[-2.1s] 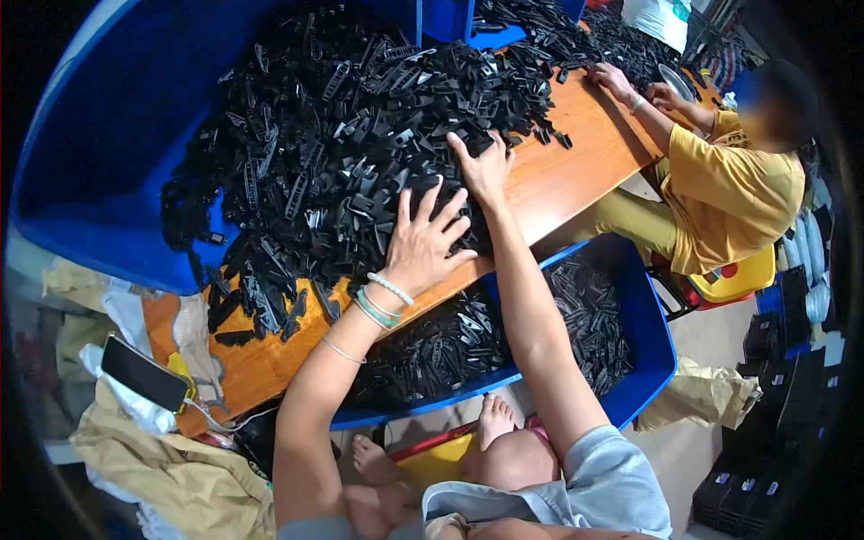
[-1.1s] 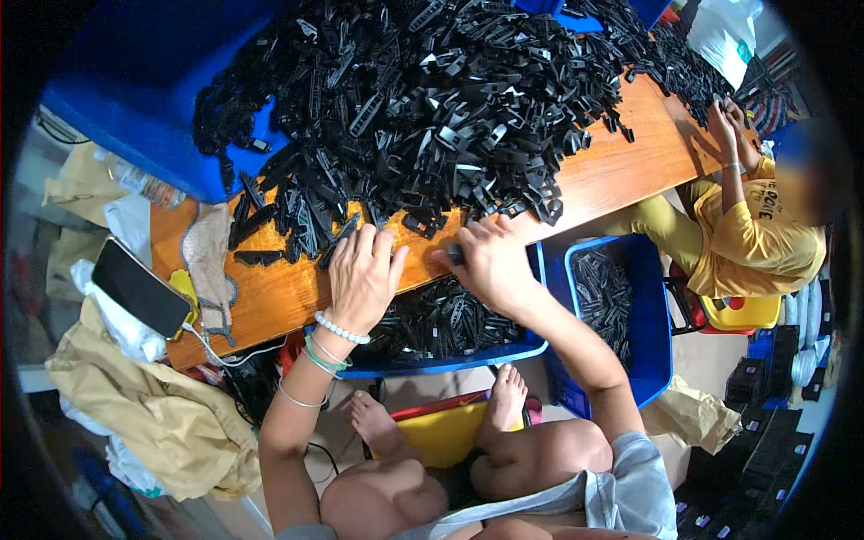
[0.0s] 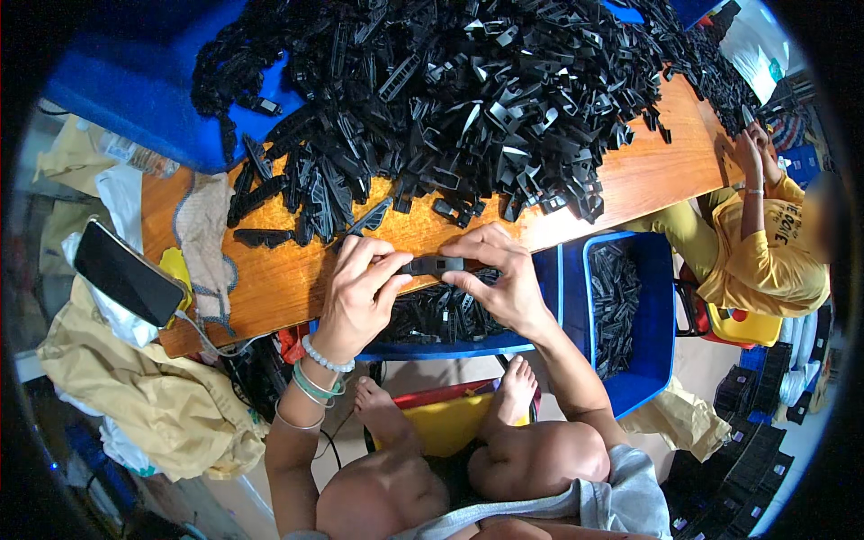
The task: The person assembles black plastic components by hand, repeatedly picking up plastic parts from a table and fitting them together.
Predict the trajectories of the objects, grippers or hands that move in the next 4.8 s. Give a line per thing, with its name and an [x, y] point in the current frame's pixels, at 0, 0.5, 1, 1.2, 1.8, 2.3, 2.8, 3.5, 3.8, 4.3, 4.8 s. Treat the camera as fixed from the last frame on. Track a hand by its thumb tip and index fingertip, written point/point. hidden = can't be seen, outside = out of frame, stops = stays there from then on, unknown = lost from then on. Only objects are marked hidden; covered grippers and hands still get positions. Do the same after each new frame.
short black plastic clip cover: [450, 265] [432, 275] hidden hidden hidden hidden hidden hidden hidden hidden hidden
long black plastic clip base: [370, 216] [370, 216] [397, 250] [409, 267] [421, 262] [416, 260] hidden hidden hidden hidden hidden
short black plastic clip cover: [452, 212] [452, 212] [467, 220] [451, 248] [474, 257] [446, 261] hidden hidden hidden hidden hidden
long black plastic clip base: [263, 238] [263, 238] [263, 238] [263, 238] [263, 238] [263, 238] [302, 250] [370, 270] [388, 264] [392, 260] [395, 292]
short black plastic clip cover: hidden hidden hidden hidden hidden hidden hidden [451, 222] [465, 217] [426, 257] [420, 282]
left hand: [401, 275]/[402, 258] [414, 290]/[404, 257] [405, 254]/[385, 229] [413, 280]/[399, 245] [416, 274]/[402, 255] [416, 274]/[403, 256] [287, 246]/[284, 225] [381, 271]/[360, 264] [415, 282]/[403, 279] [372, 269]/[371, 249] [342, 262]/[345, 245]
right hand: [451, 273]/[452, 246] [445, 288]/[441, 261] [458, 236]/[467, 212] [447, 262]/[447, 231] [471, 276]/[469, 250] [459, 278]/[450, 250] [466, 228]/[457, 202] [450, 235]/[451, 204] [460, 235]/[463, 206] [428, 274]/[428, 247] [433, 289]/[430, 265]

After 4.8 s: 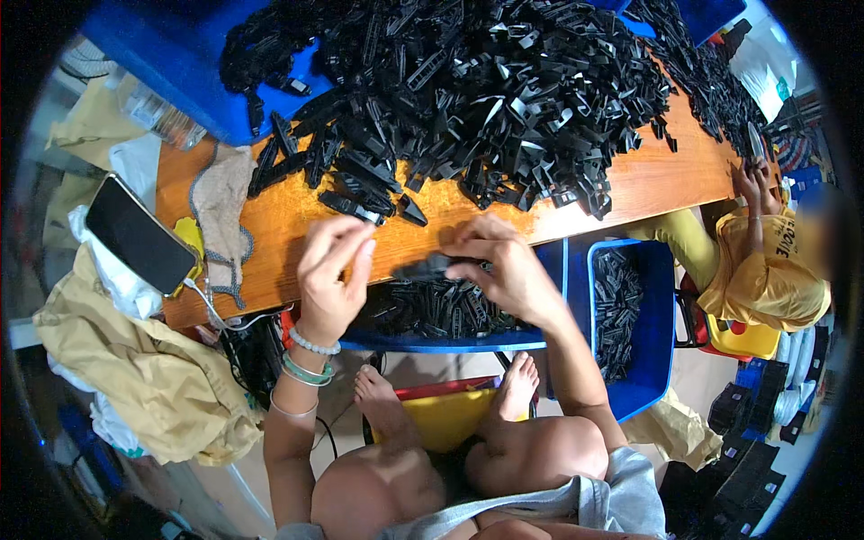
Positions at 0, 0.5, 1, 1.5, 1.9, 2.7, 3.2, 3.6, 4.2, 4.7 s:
long black plastic clip base: [351, 208] [397, 233] [397, 239] [393, 240] hidden hidden hidden hidden hidden hidden
short black plastic clip cover: [412, 211] [426, 210] [426, 240] [410, 238] hidden hidden hidden hidden hidden hidden
long black plastic clip base: hidden [370, 205] [370, 205] [370, 205] [389, 214] [438, 236] [434, 238] [432, 241] hidden hidden
short black plastic clip cover: hidden hidden hidden hidden [491, 200] [483, 235] [463, 241] [449, 242] hidden hidden
long black plastic clip base: hidden hidden hidden hidden hidden [369, 182] [369, 182] [369, 182] [360, 178] [428, 232]
short black plastic clip cover: hidden hidden hidden hidden hidden [484, 189] [484, 189] [484, 189] [493, 199] [478, 227]
left hand: [366, 238]/[370, 221] [380, 243]/[378, 230] [381, 247]/[377, 228] [382, 245]/[385, 227] [366, 230]/[370, 208] [417, 249]/[415, 230] [419, 249]/[419, 231] [427, 254]/[425, 234] [371, 191]/[356, 167] [389, 240]/[403, 222]
right hand: [452, 273]/[451, 248] [425, 226]/[425, 195] [425, 255]/[420, 224] [415, 253]/[409, 225] [496, 221]/[499, 202] [496, 222]/[475, 213] [468, 251]/[468, 227] [455, 253]/[454, 234] [484, 208]/[496, 189] [479, 244]/[482, 218]

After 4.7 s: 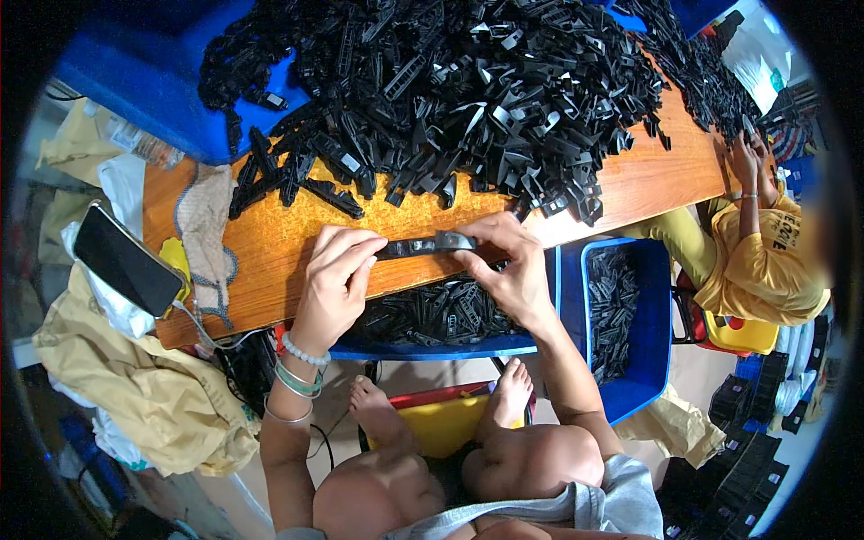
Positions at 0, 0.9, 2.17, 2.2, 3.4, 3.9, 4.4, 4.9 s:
long black plastic clip base: [332, 197] [353, 217] [395, 249] [394, 250] hidden hidden hidden hidden
short black plastic clip cover: [447, 192] [447, 194] [424, 245] [420, 247] hidden hidden hidden hidden
short black plastic clip cover: hidden hidden hidden hidden [449, 202] [414, 246] hidden hidden
left hand: [366, 259]/[379, 240] [346, 230]/[348, 217] [381, 258]/[377, 242] [383, 259]/[379, 243] [378, 263]/[373, 241] [362, 255]/[357, 239] [343, 209]/[321, 189] [339, 217]/[332, 196]
right hand: [458, 257]/[460, 231] [463, 202]/[453, 184] [435, 256]/[424, 233] [428, 259]/[418, 237] [462, 204]/[442, 185] [421, 261]/[419, 234] [409, 321]/[396, 293] [439, 222]/[437, 199]

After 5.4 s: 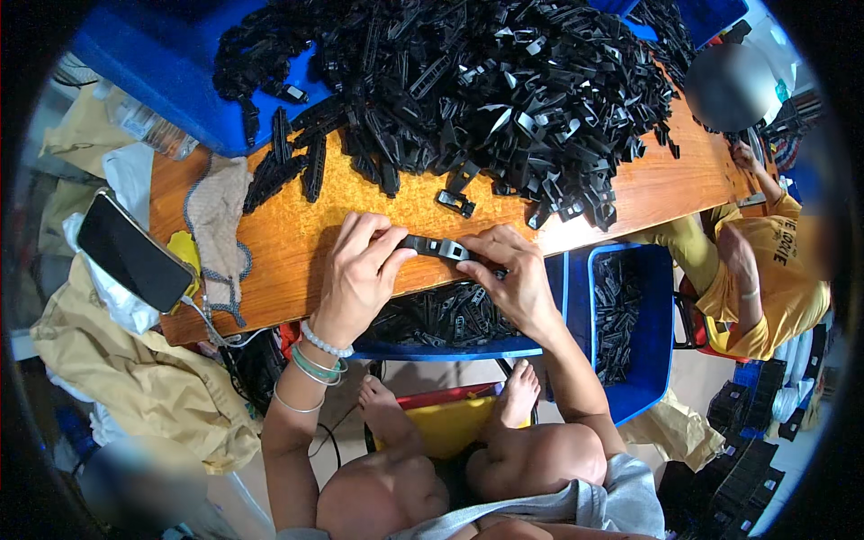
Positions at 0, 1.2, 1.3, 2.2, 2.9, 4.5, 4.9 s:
long black plastic clip base: [313, 169] [368, 226] [399, 243] [416, 253] hidden hidden hidden
short black plastic clip cover: [455, 202] [453, 234] [452, 235] [435, 254] hidden hidden hidden
left hand: [407, 251]/[401, 234] [354, 239]/[347, 223] [378, 252]/[377, 232] [407, 260]/[407, 243] [329, 207]/[325, 185] [298, 197]/[282, 174] [328, 210]/[325, 201]
right hand: [460, 266]/[461, 241] [439, 238]/[442, 215] [454, 250]/[458, 223] [447, 269]/[442, 241] [475, 198]/[463, 171] [430, 317]/[426, 296] [491, 217]/[495, 203]

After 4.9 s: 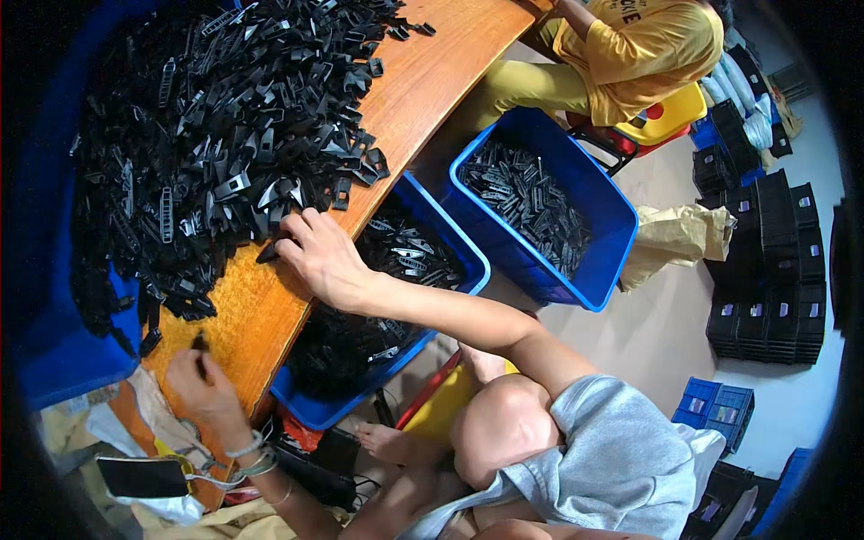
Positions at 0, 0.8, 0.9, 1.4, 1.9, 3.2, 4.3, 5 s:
long black plastic clip base: [201, 356] [227, 351] [241, 343] [260, 330] hidden hidden hidden hidden
short black plastic clip cover: [269, 251] [284, 258] [281, 276] [287, 311] hidden hidden hidden hidden
long black plastic clip base: hidden [147, 346] [147, 346] [147, 346] hidden [257, 346] hidden hidden
short black plastic clip cover: hidden hidden hidden [266, 260] [266, 260] [262, 340] hidden hidden
left hand: [201, 354]/[193, 351] [220, 364]/[202, 347] [236, 357]/[220, 333] [256, 341]/[240, 331] [164, 350]/[148, 334] [254, 356]/[242, 346] [259, 353]/[246, 340] [267, 345]/[238, 325]
right hand: [290, 259]/[282, 248] [296, 269]/[284, 257] [286, 288]/[269, 268] [303, 315]/[286, 300] [300, 306]/[289, 292] [288, 338]/[268, 324] [284, 331]/[263, 315] [308, 339]/[286, 326]

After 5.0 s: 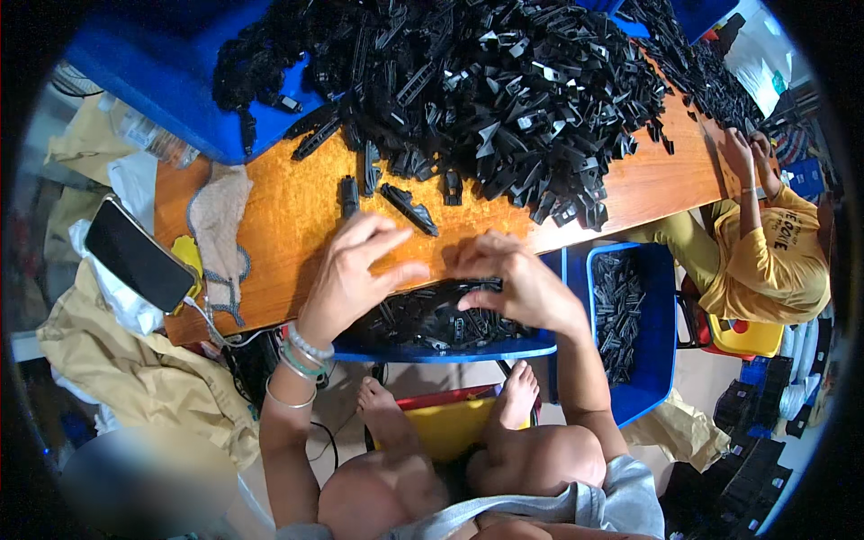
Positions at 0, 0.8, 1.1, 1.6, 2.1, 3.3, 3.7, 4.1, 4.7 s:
long black plastic clip base: [408, 209] [426, 251] [426, 253] hidden hidden hidden hidden hidden hidden
short black plastic clip cover: [451, 188] [460, 248] [451, 250] hidden hidden hidden hidden hidden hidden
long black plastic clip base: [348, 197] [348, 197] [348, 197] [348, 197] [405, 250] hidden hidden hidden hidden
short black plastic clip cover: hidden [479, 198] [479, 198] [479, 198] [469, 224] hidden hidden hidden hidden
long black plastic clip base: hidden hidden hidden hidden [378, 171] [378, 171] [383, 223] [418, 236] [431, 243]
short black plastic clip cover: hidden hidden hidden hidden hidden hidden [445, 181] [465, 233] [459, 243]
left hand: [417, 265]/[409, 226] [405, 261]/[408, 242] [407, 262]/[412, 243] [374, 238]/[364, 223] [385, 262]/[380, 244] [396, 251]/[395, 217] [396, 242]/[395, 223] [394, 245]/[391, 228] [415, 253]/[415, 236]
right hand: [459, 291]/[449, 266] [468, 264]/[464, 238] [466, 265]/[454, 233] [470, 254]/[475, 233] [464, 238]/[473, 217] [452, 269]/[453, 246] [446, 199]/[447, 183] [471, 246]/[474, 220] [469, 257]/[464, 230]

